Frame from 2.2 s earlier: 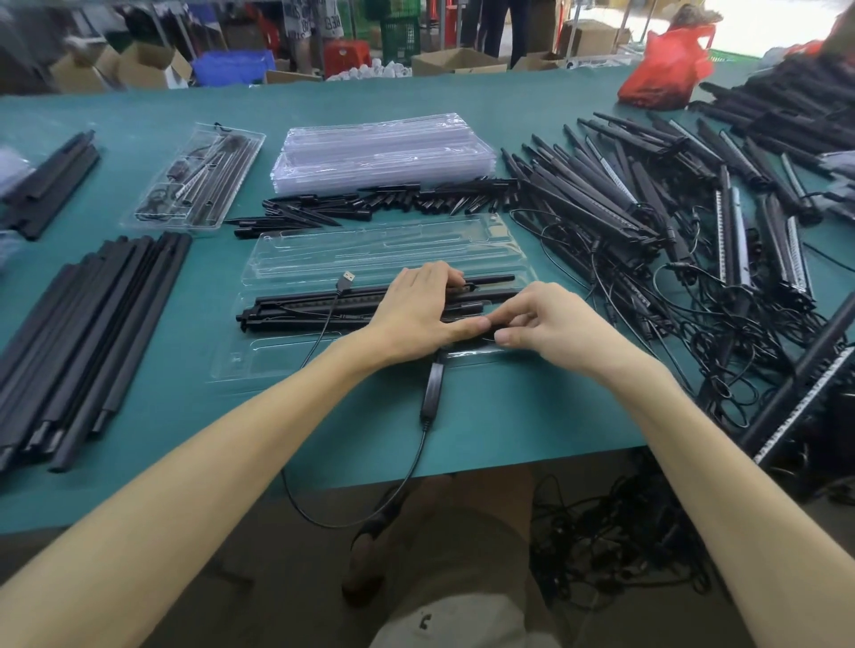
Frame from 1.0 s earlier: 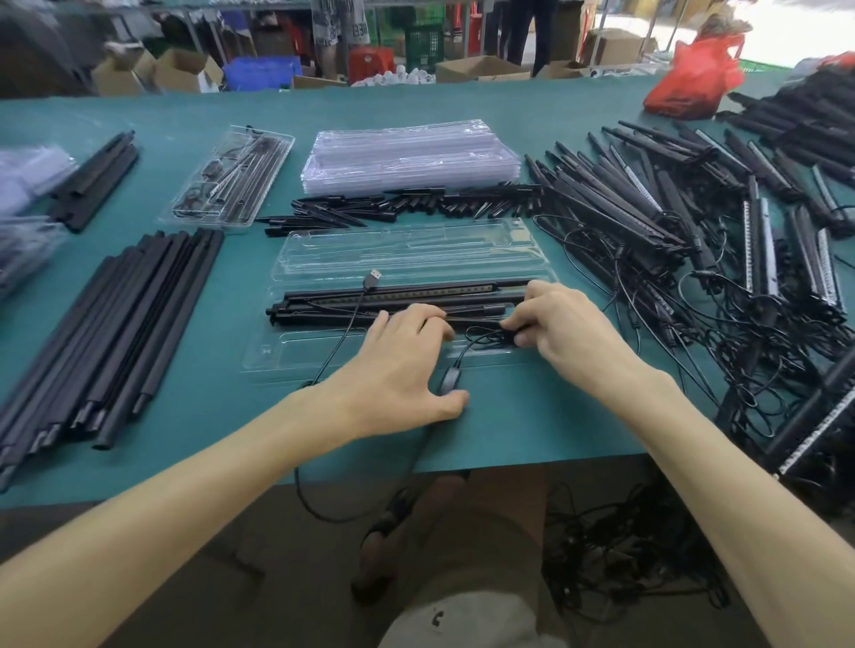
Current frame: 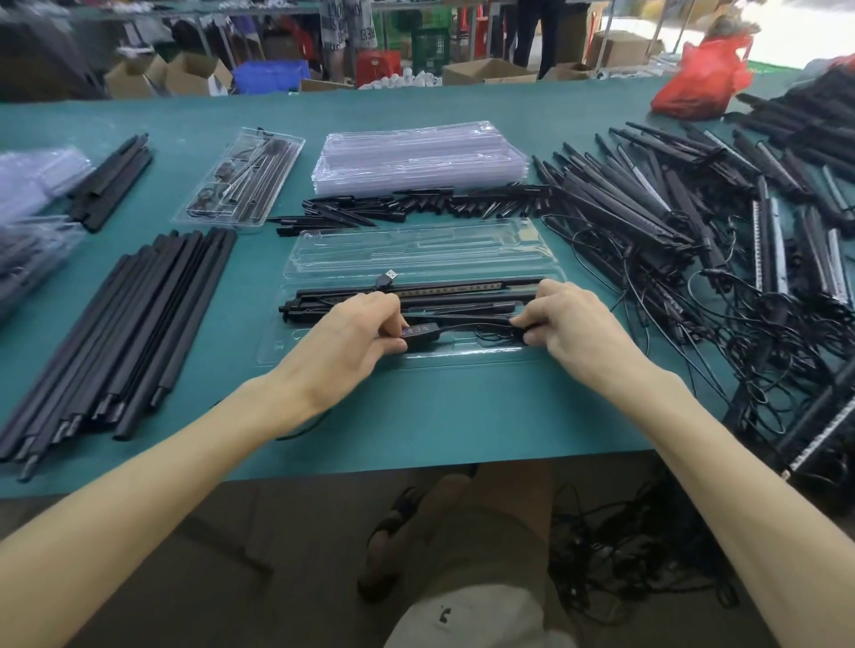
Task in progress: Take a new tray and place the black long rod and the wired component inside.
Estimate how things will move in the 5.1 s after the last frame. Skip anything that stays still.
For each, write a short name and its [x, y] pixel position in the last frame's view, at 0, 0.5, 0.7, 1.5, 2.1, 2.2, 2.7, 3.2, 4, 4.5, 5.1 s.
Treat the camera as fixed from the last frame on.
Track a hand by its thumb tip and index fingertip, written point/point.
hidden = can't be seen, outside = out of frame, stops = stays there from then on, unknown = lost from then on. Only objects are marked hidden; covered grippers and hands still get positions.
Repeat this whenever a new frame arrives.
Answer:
black wired component with USB cable and switch: [421, 334] [435, 343] [435, 343] [432, 343] [434, 343] [435, 343] [441, 341] [440, 341] [457, 338] [497, 334] [505, 334]
left hand: [399, 343]/[392, 338] [413, 349]/[411, 340] [421, 349]/[439, 330] [413, 350]/[430, 332] [433, 344]/[433, 333] [435, 346]/[437, 333] [444, 347]/[439, 335] [437, 353]/[435, 335] [468, 320]/[472, 320] [486, 330]/[486, 336] [494, 342]/[495, 332]

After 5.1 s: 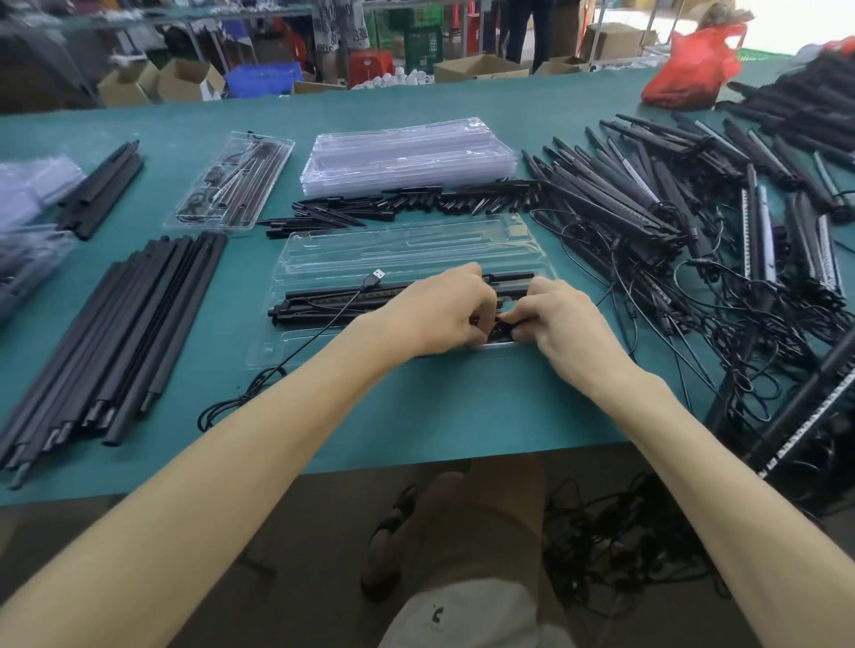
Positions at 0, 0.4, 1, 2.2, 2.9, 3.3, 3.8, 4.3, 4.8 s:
black wired component with USB cable and switch: [494, 330] [476, 324] [422, 340] stops
left hand: [483, 339]/[484, 328] [483, 339]/[487, 311] [418, 298]/[413, 289] [325, 317]/[301, 320] [212, 357]/[192, 343] [213, 325]/[177, 302] [267, 287]/[283, 292] [243, 278]/[214, 304] [251, 268]/[239, 264]
right hand: [516, 329]/[502, 320] [495, 323]/[505, 329] [483, 317]/[504, 330] stops

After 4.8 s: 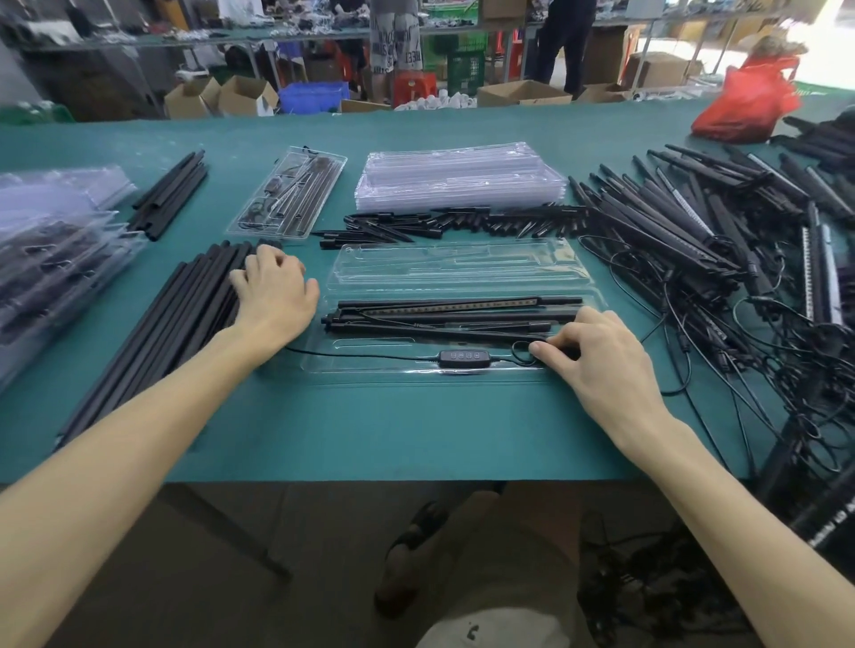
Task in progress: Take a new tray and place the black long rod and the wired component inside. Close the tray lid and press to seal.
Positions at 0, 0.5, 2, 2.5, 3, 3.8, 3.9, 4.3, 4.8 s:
clear plastic clamshell tray: [457, 309] [455, 309] [464, 329] stops
black wired component with USB cable and switch: [464, 359] [474, 355] [474, 361] [479, 360] [513, 354] stops
left hand: [308, 276]/[296, 271] [330, 291]/[317, 265] [481, 301]/[482, 298] [477, 317]/[488, 291] [488, 329]/[491, 296] [492, 332]/[490, 295] [492, 331]/[490, 294] [508, 346]/[491, 296] [514, 347]/[493, 299]
right hand: [534, 339]/[552, 354] [534, 339]/[552, 355] [534, 339]/[554, 353] [547, 343]/[555, 352] [552, 384]/[564, 346] [586, 393]/[582, 362] [589, 395]/[585, 362] [595, 396]/[589, 377] [583, 402]/[586, 358]

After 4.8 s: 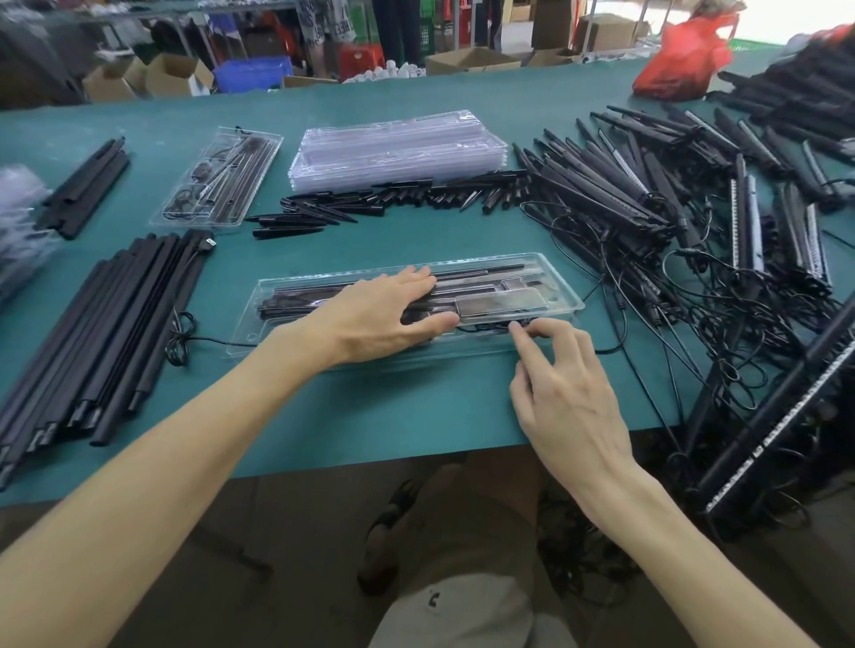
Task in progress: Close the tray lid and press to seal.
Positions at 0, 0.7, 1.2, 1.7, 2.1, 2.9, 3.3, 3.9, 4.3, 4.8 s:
clear plastic clamshell tray: [409, 306] [407, 307] [403, 307] [393, 300] stops
left hand: [453, 321]/[435, 273] [457, 346]/[463, 283] [453, 348]/[432, 269] [430, 339]/[422, 267] stops
right hand: [527, 369]/[527, 326] [537, 367]/[528, 348] [543, 308]/[573, 290] [522, 293]/[530, 313] [524, 305]/[525, 312] [525, 306]/[527, 316] stops

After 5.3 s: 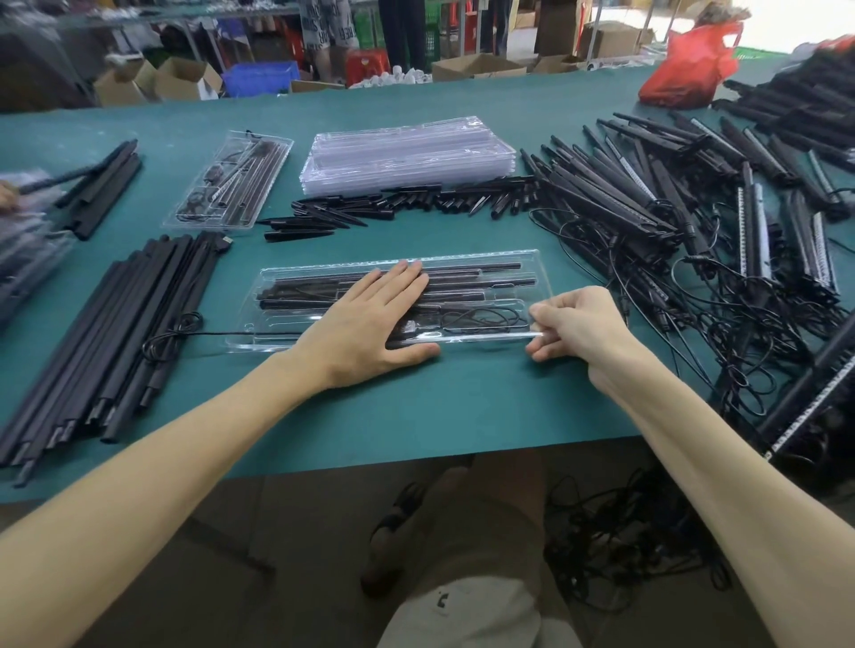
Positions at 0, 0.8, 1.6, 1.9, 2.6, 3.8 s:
black wired component with USB cable and switch: [415, 325] [411, 305] [406, 309] [400, 308] stops
left hand: [437, 344]/[425, 270] [375, 307]/[383, 300] [371, 312]/[384, 309] [383, 302]/[384, 295] stops
right hand: [536, 313]/[534, 323] [556, 287]/[553, 320] [448, 308]/[437, 317] [439, 293]/[434, 301] [433, 290]/[430, 298] [426, 299]/[424, 292]

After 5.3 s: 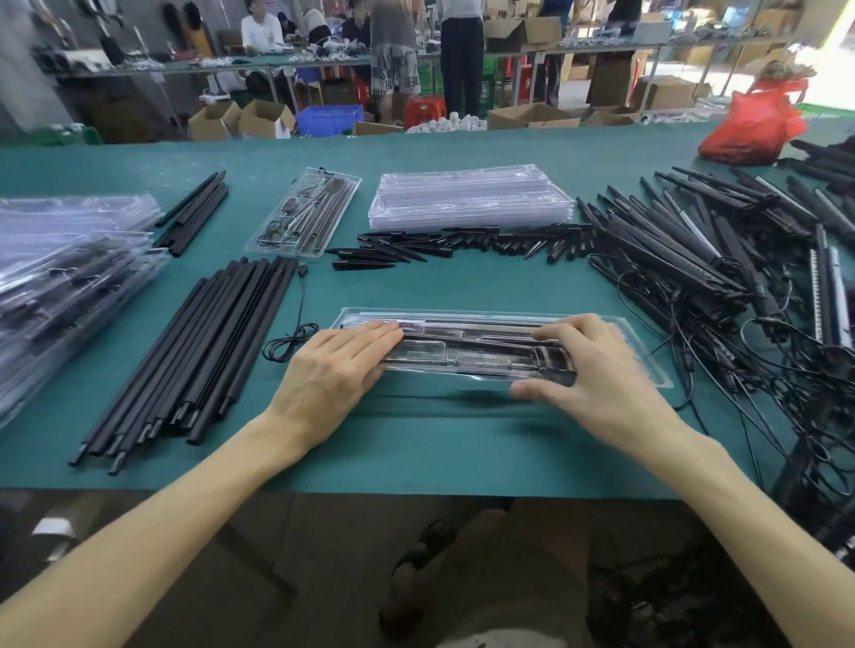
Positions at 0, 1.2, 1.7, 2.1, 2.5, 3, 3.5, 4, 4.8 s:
clear plastic clamshell tray: [488, 347] [478, 308] [465, 257] [456, 207] [421, 275] [353, 129] [324, 193] [295, 193] [296, 195]
black wired component with USB cable and switch: [481, 363] [468, 312] [441, 250] [438, 202] [404, 276] [342, 135] [319, 192] [289, 195] [285, 196]
left hand: [377, 357]/[396, 329] [331, 335]/[300, 280] [348, 348]/[351, 334] [348, 348]/[352, 337] [357, 329]/[356, 324] [387, 267]/[386, 301] [344, 257]/[354, 258] [342, 254]/[357, 248] [349, 256]/[355, 262]
right hand: [511, 384]/[534, 339] [590, 350]/[595, 338] [577, 315]/[555, 306] [561, 298]/[530, 285] [508, 347]/[521, 342] [414, 196]/[402, 184] [319, 218]/[316, 218] [306, 202]/[280, 229] [387, 207]/[390, 206]

